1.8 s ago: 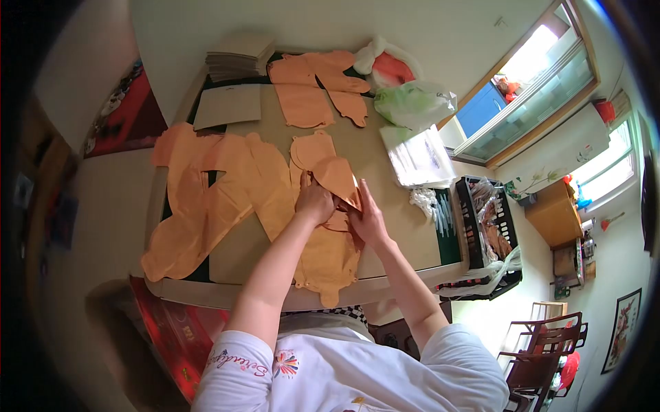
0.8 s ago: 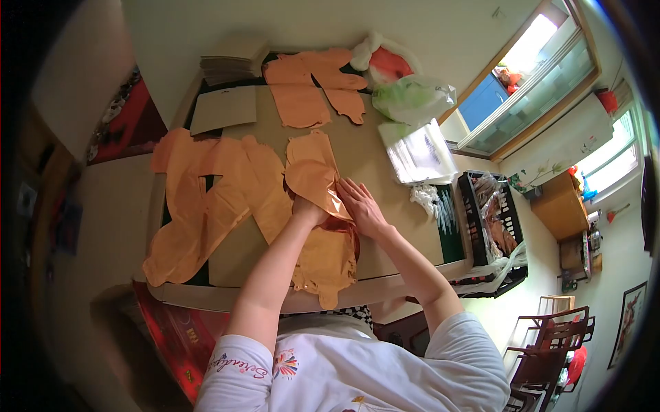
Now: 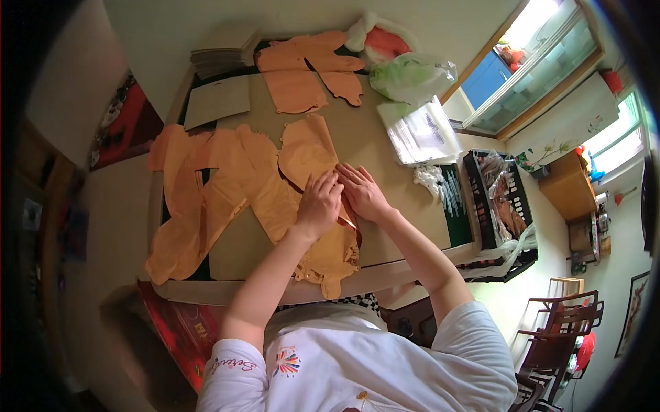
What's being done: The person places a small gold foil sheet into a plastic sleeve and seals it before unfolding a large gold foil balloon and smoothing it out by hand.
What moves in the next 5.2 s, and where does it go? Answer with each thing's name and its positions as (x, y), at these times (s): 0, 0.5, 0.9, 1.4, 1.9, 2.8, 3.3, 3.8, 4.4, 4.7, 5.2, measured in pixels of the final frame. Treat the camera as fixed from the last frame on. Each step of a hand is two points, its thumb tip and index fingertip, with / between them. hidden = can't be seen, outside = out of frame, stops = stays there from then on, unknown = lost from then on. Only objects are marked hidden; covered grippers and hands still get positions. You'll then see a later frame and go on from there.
left hand: (336, 195)/(339, 183) (337, 207)/(339, 192) (337, 208)/(340, 191) (337, 208)/(339, 191) (295, 175)/(285, 166) (304, 153)/(300, 149) (306, 173)/(305, 159) (300, 156)/(297, 151) (242, 165)/(247, 162) (304, 154)/(309, 150) (307, 176)/(298, 157)
right hand: (344, 189)/(337, 172) (358, 204)/(344, 192) (377, 244)/(357, 235) (355, 195)/(345, 181) (334, 185)/(328, 168) (330, 187)/(322, 170) (329, 183)/(320, 166) (316, 170)/(310, 154) (316, 169)/(310, 155) (316, 170)/(311, 155) (319, 174)/(315, 161)

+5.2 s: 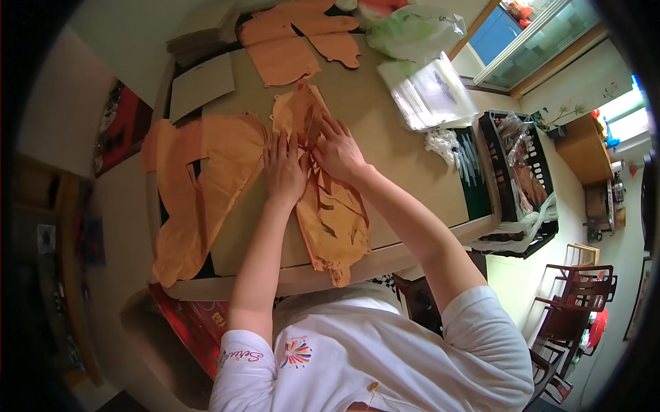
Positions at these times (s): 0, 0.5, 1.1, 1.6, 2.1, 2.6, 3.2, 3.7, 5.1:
left hand: (304, 153)/(292, 134) (304, 154)/(292, 133) (301, 191)/(299, 168) (326, 205)/(312, 174) (307, 179)/(295, 156) (306, 186)/(294, 160) (297, 180)/(288, 158) (306, 223)/(304, 193) (287, 157)/(280, 139)
right hand: (317, 149)/(312, 136) (309, 144)/(307, 122) (308, 143)/(309, 120) (309, 142)/(308, 119) (310, 143)/(304, 124) stops

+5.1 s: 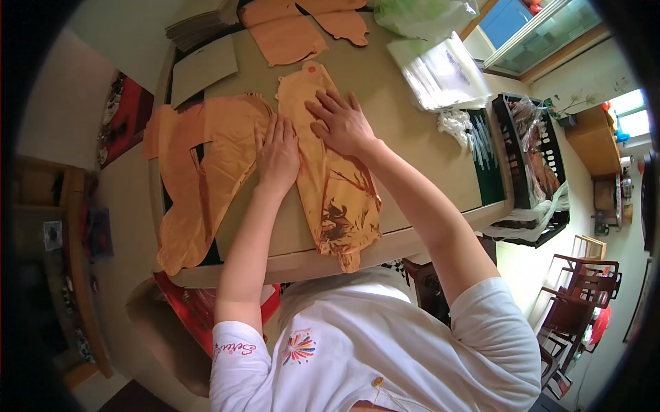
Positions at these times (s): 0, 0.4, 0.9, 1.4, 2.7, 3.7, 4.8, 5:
left hand: (294, 137)/(286, 119) (294, 138)/(286, 122) (296, 150)/(290, 133) (312, 232)/(303, 197) (321, 161)/(309, 135) stops

